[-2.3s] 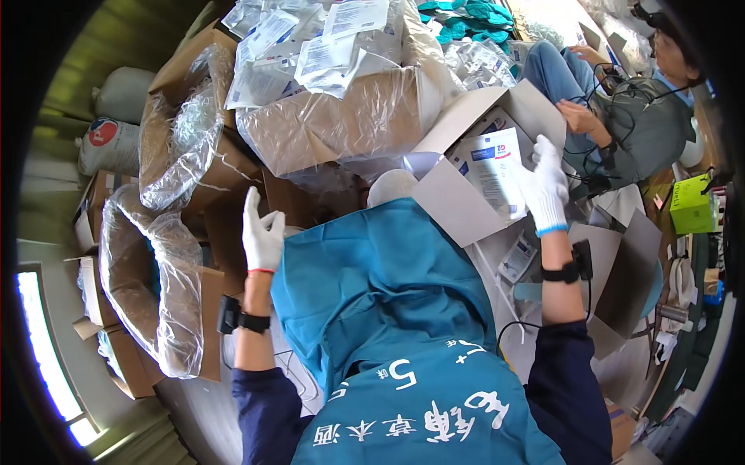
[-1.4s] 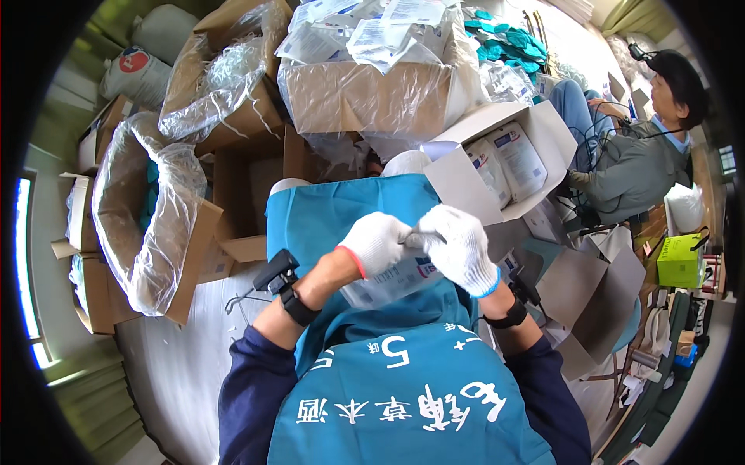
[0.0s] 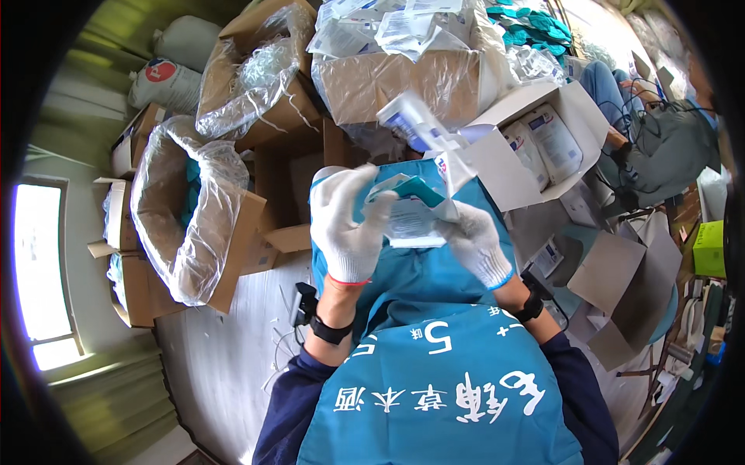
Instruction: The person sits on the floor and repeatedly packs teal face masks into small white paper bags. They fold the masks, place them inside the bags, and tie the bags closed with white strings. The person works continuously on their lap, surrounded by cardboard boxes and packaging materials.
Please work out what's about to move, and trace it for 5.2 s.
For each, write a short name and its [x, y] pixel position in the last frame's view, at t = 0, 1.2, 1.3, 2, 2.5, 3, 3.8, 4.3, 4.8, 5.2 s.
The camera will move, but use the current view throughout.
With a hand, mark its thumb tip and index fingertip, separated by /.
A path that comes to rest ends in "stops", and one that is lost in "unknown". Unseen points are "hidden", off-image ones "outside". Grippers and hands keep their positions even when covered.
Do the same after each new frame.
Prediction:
white printed mask packet: [414, 215] [404, 36] stops
teal face mask: [417, 192] [377, 214] [371, 209] [381, 190] [378, 234] [377, 201] [390, 202] [275, 220] hidden hidden
white elastic mask straps: hidden [386, 241] [382, 235] [394, 229] [405, 273] [405, 247] [420, 215] [462, 128] [441, 198] [439, 206]
left hand: [387, 194]/[373, 174] [336, 194]/[349, 208] [322, 192]/[339, 203] [349, 185]/[364, 181] [353, 214]/[380, 224] [353, 212]/[363, 199] [387, 196]/[395, 203] [264, 222]/[262, 211] [315, 191]/[312, 167] [427, 206]/[429, 205]
right hand: [435, 226]/[429, 213] [446, 14]/[452, 4] [448, 52]/[448, 38] [417, 192]/[426, 207] [459, 111]/[449, 113] [412, 193]/[416, 199] [420, 172]/[435, 186] [485, 84]/[476, 100] [450, 144]/[447, 154] [445, 152]/[452, 167]

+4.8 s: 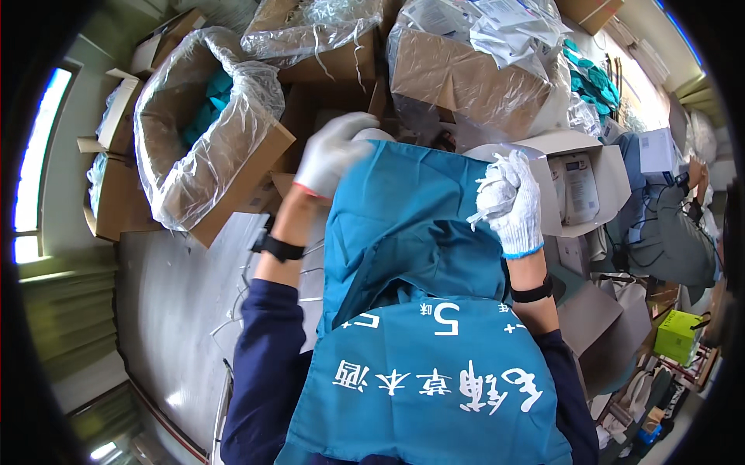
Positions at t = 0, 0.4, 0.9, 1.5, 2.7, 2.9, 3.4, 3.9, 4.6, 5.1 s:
white elastic mask straps: [489, 200] [486, 207] [487, 208] [497, 218] [449, 231] [450, 234] [450, 226] [422, 222] [437, 214] [454, 236]
left hand: [366, 146]/[370, 122] [473, 202]/[472, 202] [476, 229]/[486, 225] [461, 235]/[464, 244] [441, 232]/[435, 224] [444, 231]/[435, 221] [445, 230]/[446, 229] [390, 206]/[387, 205] [420, 190]/[421, 197] [446, 230]/[450, 224]
right hand: [516, 155]/[510, 162] [514, 161]/[516, 177] [524, 172]/[517, 175] [557, 176]/[548, 176] [471, 205]/[461, 212] [466, 202]/[454, 206] [466, 204]/[460, 204] [489, 199]/[481, 201] [471, 213]/[468, 214] [465, 200]/[451, 181]

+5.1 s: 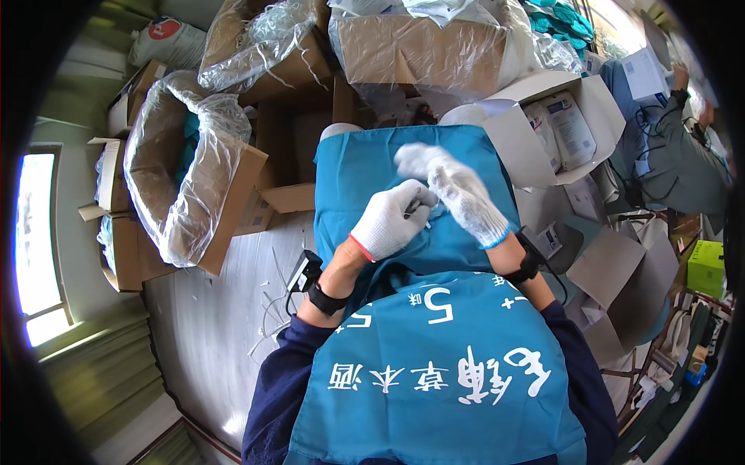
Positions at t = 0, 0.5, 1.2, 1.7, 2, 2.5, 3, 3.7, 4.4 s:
white elastic mask straps: [428, 212] [424, 208] [432, 244] [440, 299] [534, 231] [420, 162] [377, 117] hidden hidden
left hand: [421, 207]/[425, 200] [409, 199]/[418, 188] [428, 235]/[428, 253] [429, 303]/[417, 311] [347, 277]/[348, 279] [381, 127]/[370, 115] [366, 114]/[367, 114] [336, 108]/[332, 101] [353, 130]/[354, 126]
right hand: [427, 172]/[410, 157] [423, 196]/[423, 199] [447, 198]/[450, 225] [445, 273]/[463, 296] [548, 162]/[562, 193] [474, 117]/[453, 123] [453, 151]/[430, 157] [516, 149]/[508, 153] [577, 112]/[579, 103]

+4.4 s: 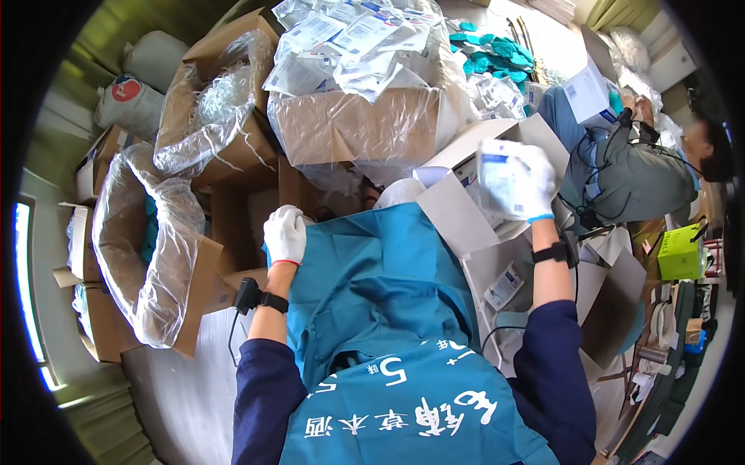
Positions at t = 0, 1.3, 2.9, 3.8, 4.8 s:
white printed mask packet: [504, 180] [357, 320] [336, 319] [327, 296] [340, 300]
left hand: [298, 218]/[298, 213] [368, 285]/[371, 279] [357, 317]/[361, 314] [300, 284]/[309, 284] [284, 284]/[285, 281]
right hand: [515, 162]/[516, 152] [378, 276]/[383, 275] [347, 273]/[356, 275] [369, 309]/[360, 295] [382, 308]/[379, 297]

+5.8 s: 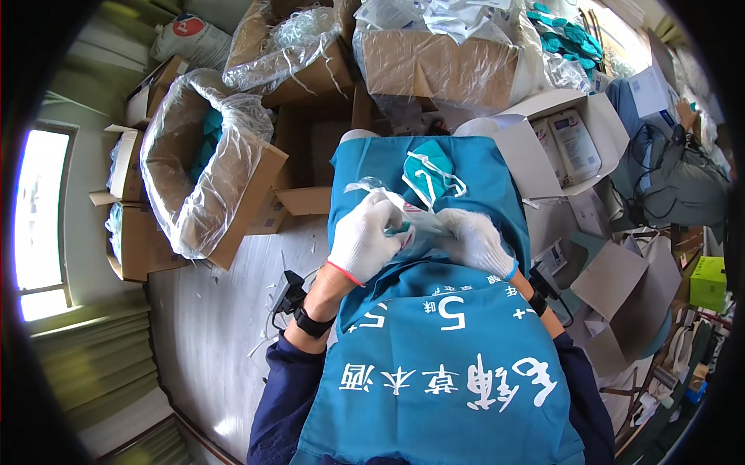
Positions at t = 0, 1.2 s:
white printed mask packet: [407, 223] [398, 262]
teal face mask: [403, 234] [408, 198]
left hand: [399, 232]/[392, 226] [420, 164]/[410, 157]
right hand: [439, 241]/[439, 225] [440, 254]/[420, 234]

